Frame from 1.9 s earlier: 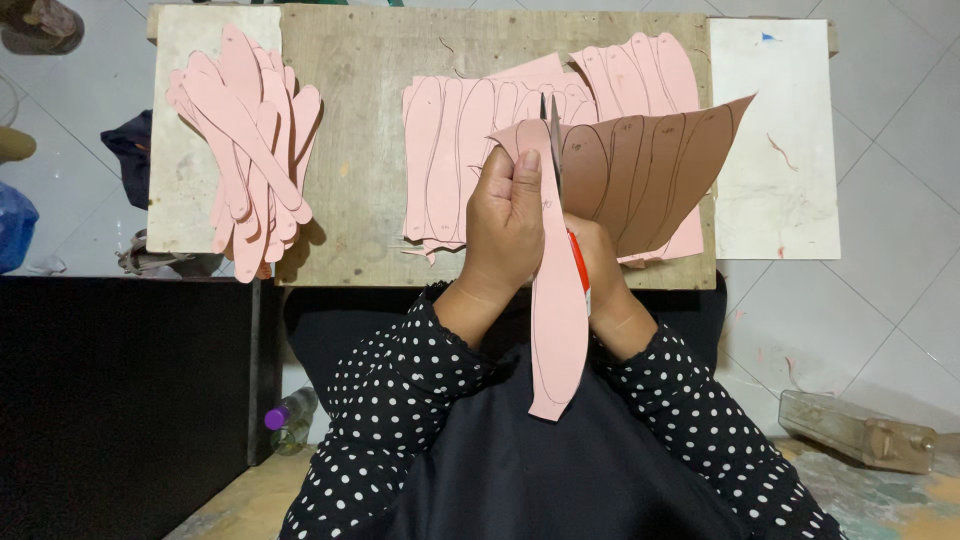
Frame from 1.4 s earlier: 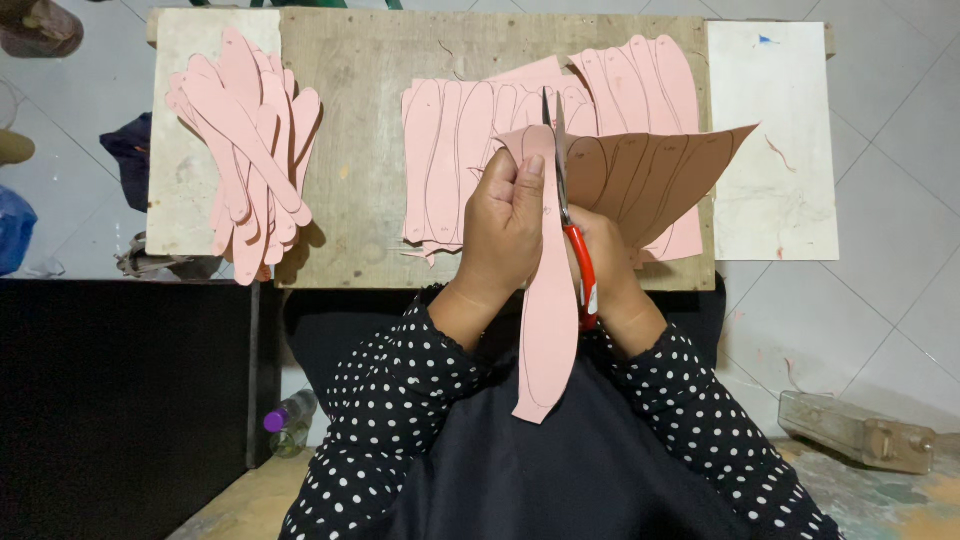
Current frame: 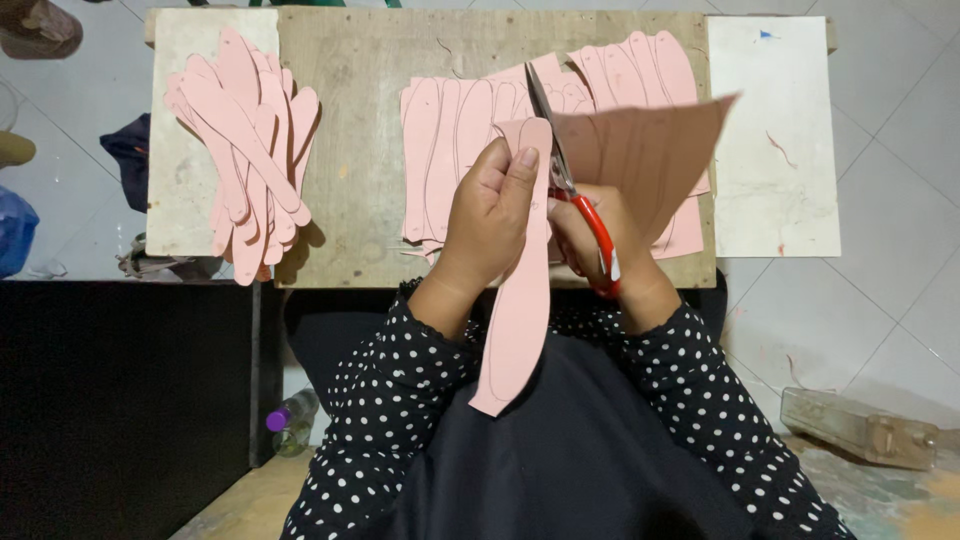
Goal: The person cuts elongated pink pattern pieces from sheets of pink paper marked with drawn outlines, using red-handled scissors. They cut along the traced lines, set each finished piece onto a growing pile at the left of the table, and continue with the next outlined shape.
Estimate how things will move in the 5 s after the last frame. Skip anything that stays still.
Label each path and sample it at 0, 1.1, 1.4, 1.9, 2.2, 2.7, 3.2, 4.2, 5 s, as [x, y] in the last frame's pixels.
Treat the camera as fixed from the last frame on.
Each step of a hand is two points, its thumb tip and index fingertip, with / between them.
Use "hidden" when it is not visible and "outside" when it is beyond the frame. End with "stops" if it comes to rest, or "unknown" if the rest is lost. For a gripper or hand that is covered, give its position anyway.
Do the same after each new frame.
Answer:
red-handled scissors: [569, 187] [623, 167] [634, 170] [553, 220] [558, 219] [565, 212] [563, 214] [550, 222] [556, 220]
elongated pink paper pattern piece: [526, 270] [434, 90] [495, 72] [437, 73] [443, 78] [429, 88] [435, 81] [466, 59] [499, 62]
pink paper sheet with drawn outlines: [636, 168] [566, 164] stops
left hand: [532, 151]/[535, 177] [531, 168]/[541, 164] [539, 169]/[543, 158] [509, 146]/[513, 140] [522, 152]/[521, 149] [533, 158]/[534, 153] [523, 147]/[527, 150] [504, 142]/[513, 116] [521, 155]/[527, 133]
right hand: [555, 204]/[557, 236] [571, 184]/[564, 176] [578, 185]/[575, 182] [516, 249]/[516, 230] [518, 240]/[518, 218] [541, 221]/[523, 224] [546, 216]/[532, 237] [528, 228]/[534, 259] [541, 223]/[531, 246]

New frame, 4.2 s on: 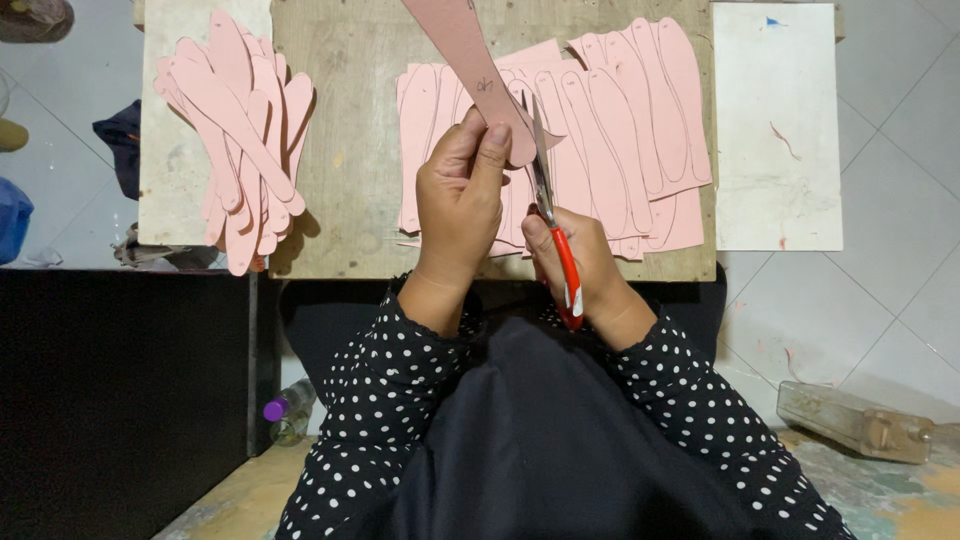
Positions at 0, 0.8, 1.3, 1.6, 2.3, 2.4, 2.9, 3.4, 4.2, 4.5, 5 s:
elongated pink paper pattern piece: [465, 45] [499, 48] [496, 46] [473, 56] [501, 60] [500, 60] [502, 62] [524, 71] [496, 83] [506, 87] [503, 85]
left hand: [503, 131]/[512, 105] [520, 145]/[527, 122] [516, 146]/[517, 103] [493, 130]/[488, 87] [511, 136]/[506, 92] [508, 135]/[503, 92] [510, 135]/[503, 93] [527, 147]/[522, 107] [509, 134]/[505, 142] [521, 145]/[514, 149] [519, 141]/[513, 145]
right hand: [527, 220]/[533, 252] [540, 215]/[530, 238] [535, 219]/[538, 250] [522, 226]/[531, 253] [529, 224]/[526, 247] [528, 223]/[531, 251] [523, 225]/[514, 242] [530, 229]/[524, 236] [523, 236]/[524, 242] stops

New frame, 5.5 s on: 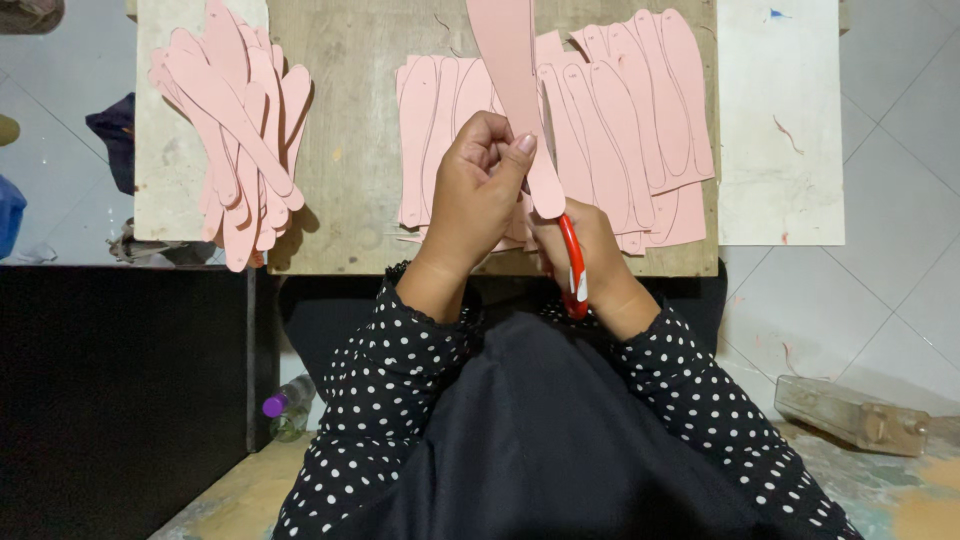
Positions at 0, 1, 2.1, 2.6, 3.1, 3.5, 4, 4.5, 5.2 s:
red-handled scissors: [561, 216] [564, 219] [595, 179] [562, 217] [560, 212] [557, 213] [555, 212] [555, 212] [562, 210]
elongated pink paper pattern piece: [513, 81] [501, 107] [504, 134] [514, 142] [503, 137] [500, 135] [500, 134] [500, 136] [523, 155]
left hand: [531, 139]/[524, 146] [515, 138]/[501, 146] [501, 134]/[503, 132] [512, 139]/[509, 131] [504, 139]/[499, 127] [505, 138]/[498, 133] [502, 135]/[495, 133] [503, 141]/[496, 134] [519, 154]/[522, 128]
right hand: [539, 221]/[536, 239] [532, 227]/[541, 250] [565, 201]/[543, 220] [520, 246]/[517, 235] [526, 239]/[529, 246] [522, 236]/[533, 257] [529, 235]/[541, 257] [535, 231]/[545, 260] [536, 232]/[531, 241]

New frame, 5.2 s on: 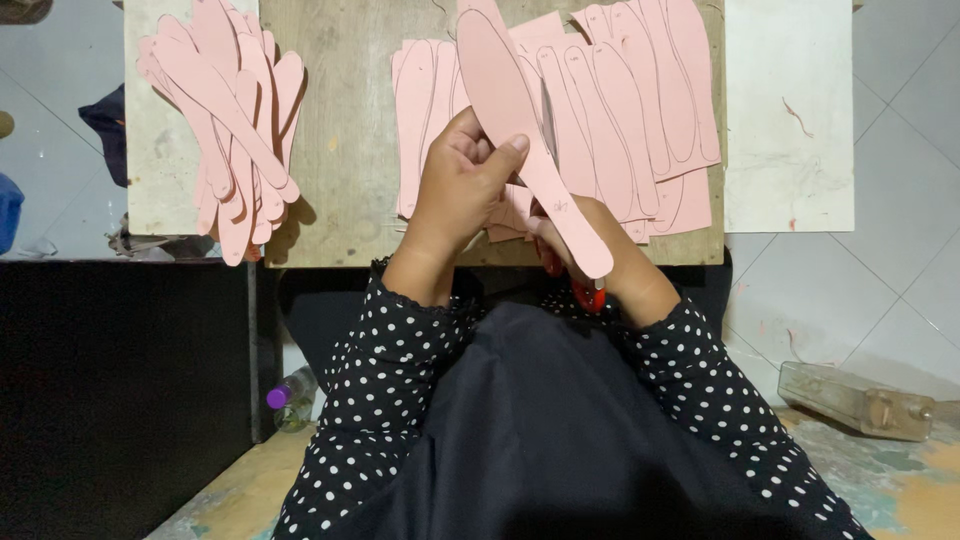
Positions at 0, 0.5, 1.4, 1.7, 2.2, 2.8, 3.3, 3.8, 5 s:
elongated pink paper pattern piece: [523, 143] [519, 136] [533, 148] [530, 146] [538, 177] [534, 175] [545, 190] [543, 193] [541, 212]
left hand: [519, 141]/[522, 113] [517, 136]/[518, 108] [530, 146]/[536, 122] [524, 144]/[528, 123] [519, 133]/[528, 112] [515, 130]/[523, 111] [530, 142]/[539, 125] stops
right hand: [537, 222]/[532, 230] [539, 209]/[541, 234] [540, 207]/[547, 230] [539, 206]/[541, 226] [532, 208]/[532, 232] [533, 220]/[536, 233] [537, 217]/[535, 226] [540, 232]/[535, 218] [535, 218]/[528, 210]

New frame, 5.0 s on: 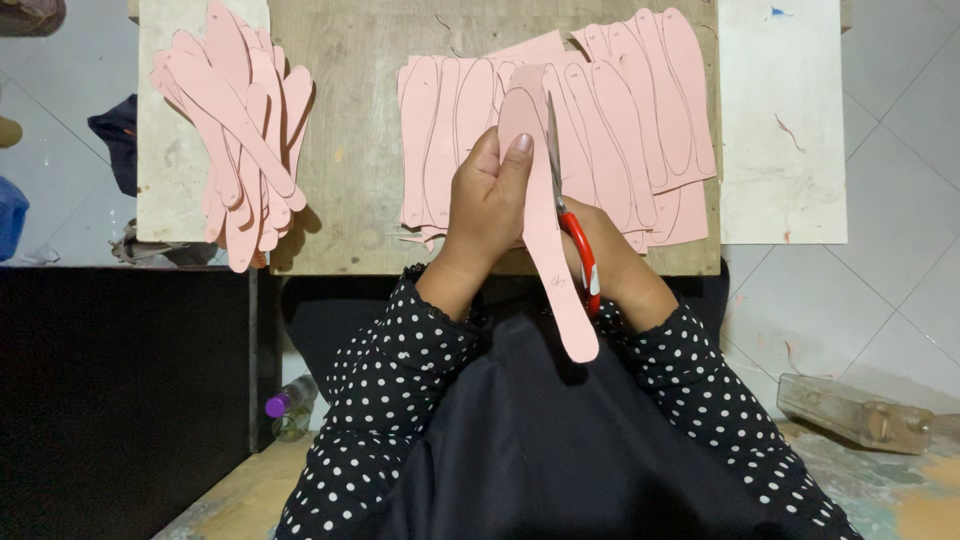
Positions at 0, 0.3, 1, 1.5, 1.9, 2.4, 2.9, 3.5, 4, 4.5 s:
elongated pink paper pattern piece: [542, 222] [537, 216] [541, 218] [535, 218] [533, 214] [529, 216] [533, 216] [534, 218] [544, 228] [548, 241]
left hand: [525, 140]/[538, 139] [518, 137]/[530, 134] [519, 138]/[533, 134] [516, 136]/[529, 127] [513, 137]/[528, 133] [512, 137]/[524, 131] [510, 137]/[527, 128] [514, 142]/[530, 133] [526, 148]/[541, 138] [541, 158]/[557, 158]
right hand: [535, 228]/[529, 220] [533, 224]/[524, 221] [530, 230]/[525, 224] [542, 228]/[533, 221] [539, 224]/[535, 237] [543, 232]/[531, 229] [536, 226]/[530, 238] [535, 226]/[530, 234] [545, 219]/[538, 234] [549, 215]/[540, 216]

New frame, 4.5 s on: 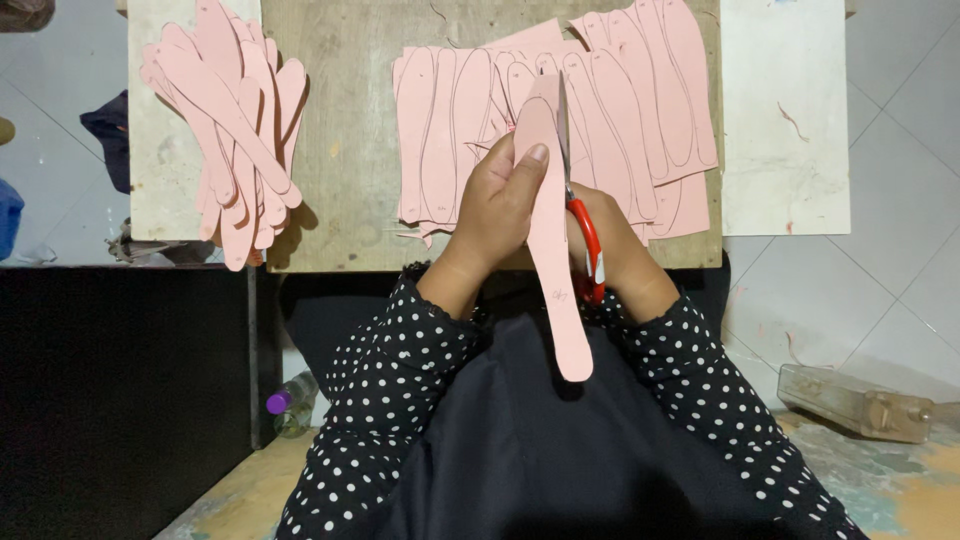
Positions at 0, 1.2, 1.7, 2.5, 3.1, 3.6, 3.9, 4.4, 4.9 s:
red-handled scissors: [570, 191] [576, 186] [572, 182] [581, 160] [584, 163] stops
elongated pink paper pattern piece: [547, 235] [547, 245] [533, 244] [510, 199] [491, 200] [482, 198] [472, 196] [438, 178] [438, 176]
left hand: [540, 151]/[556, 150] [548, 158]/[562, 164] [538, 158]/[557, 156] [563, 181]/[546, 138] [540, 172]/[538, 140] [530, 157]/[555, 133] [524, 150]/[545, 119] [500, 141]/[521, 120] [505, 143]/[527, 128]
right hand: [548, 208]/[539, 210] [557, 200]/[548, 219] [554, 198]/[558, 225] [564, 176]/[556, 192] [565, 182]/[558, 199] [562, 182]/[563, 205] [562, 183]/[564, 208] [560, 193]/[561, 215] [559, 195]/[552, 195]

